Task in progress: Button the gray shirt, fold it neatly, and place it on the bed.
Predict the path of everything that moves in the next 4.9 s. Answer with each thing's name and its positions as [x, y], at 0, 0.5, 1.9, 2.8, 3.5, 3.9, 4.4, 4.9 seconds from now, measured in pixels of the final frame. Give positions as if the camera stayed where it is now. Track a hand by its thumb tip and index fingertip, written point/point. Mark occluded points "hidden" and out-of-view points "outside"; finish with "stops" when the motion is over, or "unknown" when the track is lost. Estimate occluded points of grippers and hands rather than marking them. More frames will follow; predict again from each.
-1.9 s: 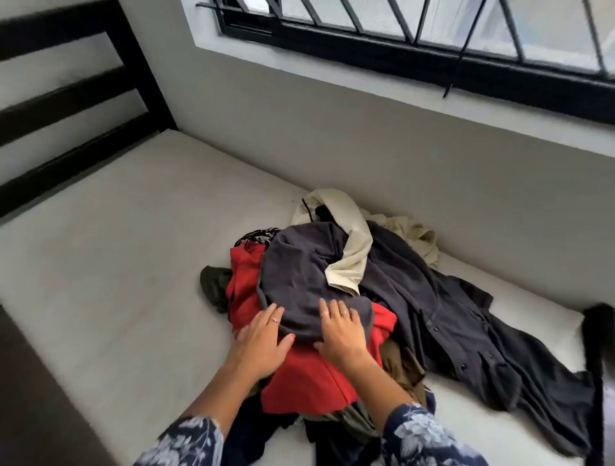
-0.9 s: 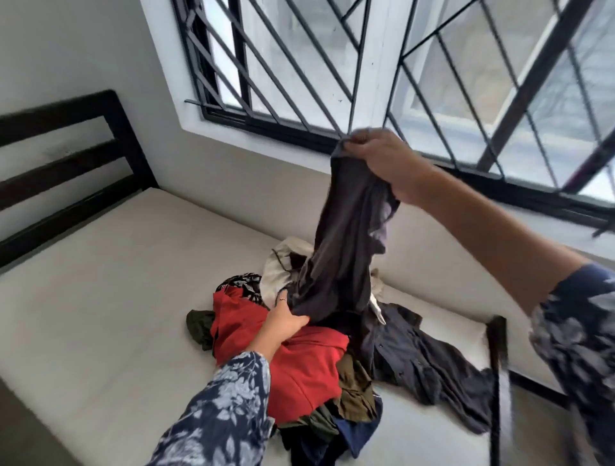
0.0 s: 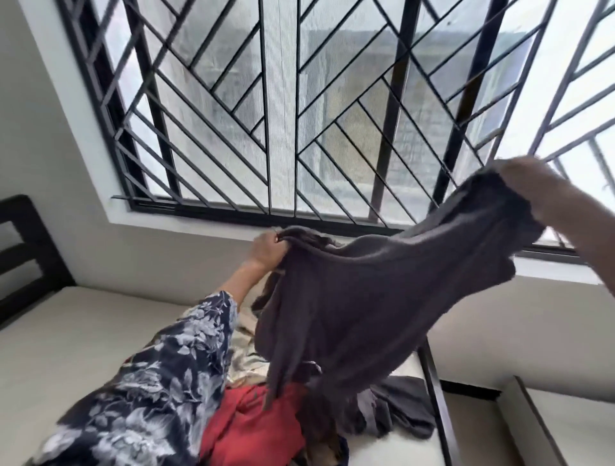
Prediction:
gray hooded button shirt: [370, 298] [367, 345] [472, 242] [399, 311] [428, 256] [409, 265] [449, 323] [472, 418]
left hand: [289, 239]/[286, 245] [387, 207]/[386, 180] [485, 78]/[441, 101] [418, 150]/[428, 166] [367, 80]/[388, 100] [324, 99]/[340, 127] [469, 202]/[465, 197] [518, 174]/[511, 189]
right hand: [481, 174]/[485, 182] [427, 257]/[398, 225] outside [501, 213]/[504, 223] [504, 219]/[495, 197] outside [546, 82]/[515, 54] [535, 302]/[511, 300]

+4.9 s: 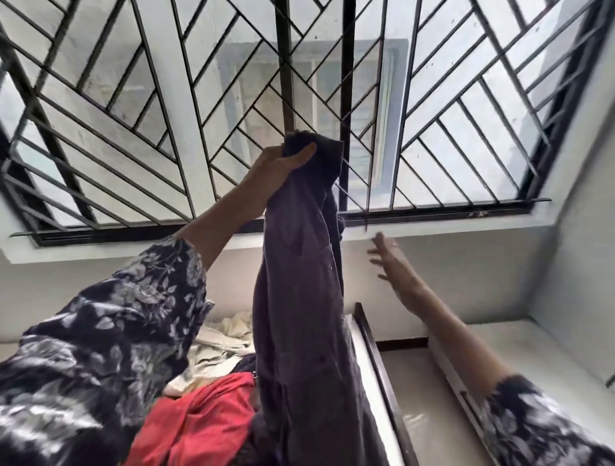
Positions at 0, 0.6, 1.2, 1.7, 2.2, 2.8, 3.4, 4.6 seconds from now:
gray hooded button shirt: [303, 312] [279, 294] [292, 291] [310, 340] [311, 395] [311, 414] [292, 410] [288, 409]
left hand: [317, 147]/[319, 159] [238, 110]/[250, 128] [224, 123]/[203, 156] [304, 276]/[288, 281] [306, 324]/[305, 320] [308, 382]/[308, 381] [297, 380]/[310, 391] [308, 380]/[314, 382]
right hand: [371, 239]/[365, 244] [338, 226]/[324, 239] [384, 160]/[377, 168] [365, 284]/[360, 282] [353, 346]/[354, 346] [361, 385]/[366, 378] [331, 360]/[331, 362] [308, 375]/[308, 372]

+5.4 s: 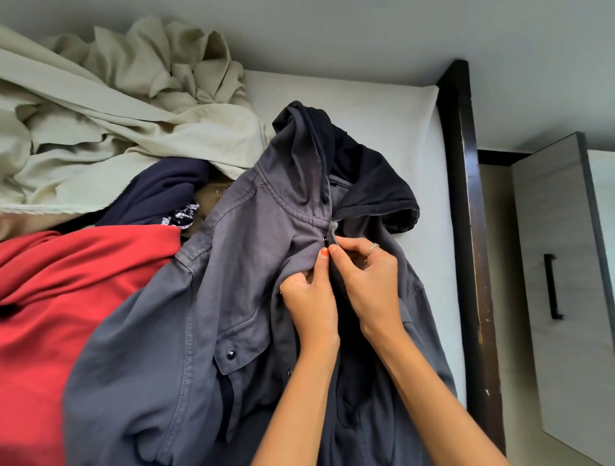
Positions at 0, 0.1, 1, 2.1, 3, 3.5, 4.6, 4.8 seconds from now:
gray hooded button shirt: [269, 312] [270, 313] [275, 313] [282, 358] [285, 360] [288, 359] [297, 365] [299, 373]
left hand: [322, 252]/[326, 248] [320, 252]/[326, 248] [332, 277]/[337, 268] [333, 371]/[329, 371] [330, 334]/[336, 341] [331, 335]/[345, 377] [278, 362]/[271, 344] [290, 386]/[293, 371]
right hand: [332, 247]/[331, 238] [331, 247]/[330, 239] [336, 272]/[336, 242] [358, 328]/[359, 324] [343, 338]/[347, 328] [341, 342]/[342, 341] [367, 392]/[368, 393] [360, 407]/[360, 411]

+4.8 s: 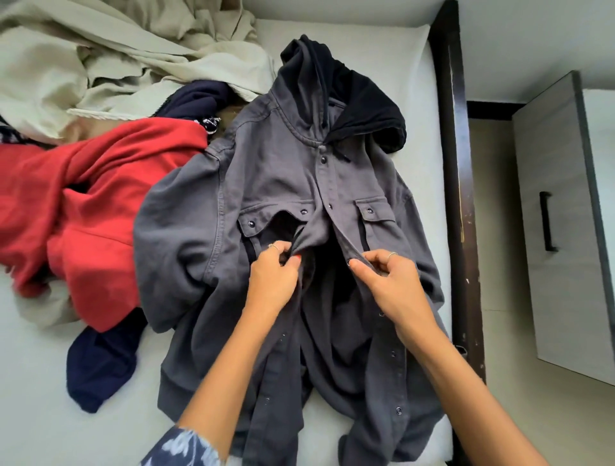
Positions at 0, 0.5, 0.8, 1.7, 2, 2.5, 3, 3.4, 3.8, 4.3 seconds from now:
left hand: [296, 254]/[299, 248] [315, 246]/[312, 243] [319, 254]/[314, 227] [320, 245]/[321, 246] [321, 248]/[325, 251] [323, 246]/[324, 251] [327, 246]/[329, 252] [318, 237]/[316, 243] [309, 303]/[294, 279] [289, 282]/[295, 280]
right hand: [350, 259]/[350, 264] [358, 256]/[360, 259] [341, 265]/[345, 271] [342, 255]/[347, 259] [336, 259]/[337, 257] [336, 270]/[335, 267] [337, 265]/[338, 268] [335, 293]/[339, 294] [348, 301]/[350, 300] [346, 314]/[342, 313]

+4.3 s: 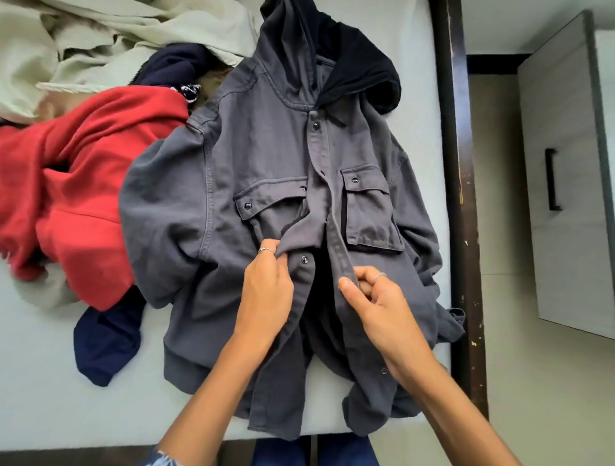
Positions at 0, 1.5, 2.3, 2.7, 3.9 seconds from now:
left hand: [282, 251]/[288, 249] [313, 248]/[302, 269] [314, 240]/[305, 257] [311, 240]/[301, 257] [295, 321]/[290, 316]
right hand: [339, 279]/[335, 279] [320, 273]/[319, 269] [335, 279]/[346, 266] [307, 318]/[308, 329] [321, 337]/[322, 313]

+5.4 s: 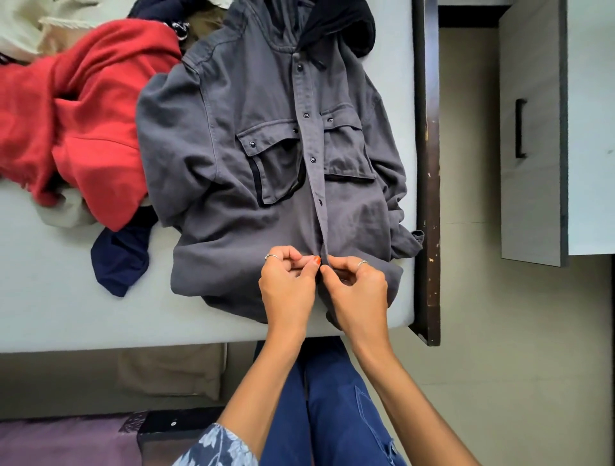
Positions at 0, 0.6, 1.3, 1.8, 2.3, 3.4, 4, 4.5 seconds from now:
gray hooded button shirt: [288, 168] [289, 165] [288, 157] [289, 160] [295, 158] [288, 148] [285, 159] [280, 169]
left hand: [312, 259]/[303, 259] [313, 266]/[305, 262] [328, 222]/[322, 190] [355, 221]/[354, 230] [339, 218]/[340, 246] [327, 226]/[339, 229] [332, 242]/[333, 241] [336, 265]/[333, 268]
right hand: [324, 266]/[324, 258] [323, 269]/[327, 269] [338, 199]/[344, 197] [351, 188]/[336, 186] [358, 249]/[356, 244] [330, 234]/[328, 236] [357, 249]/[366, 240] [347, 270]/[366, 256]

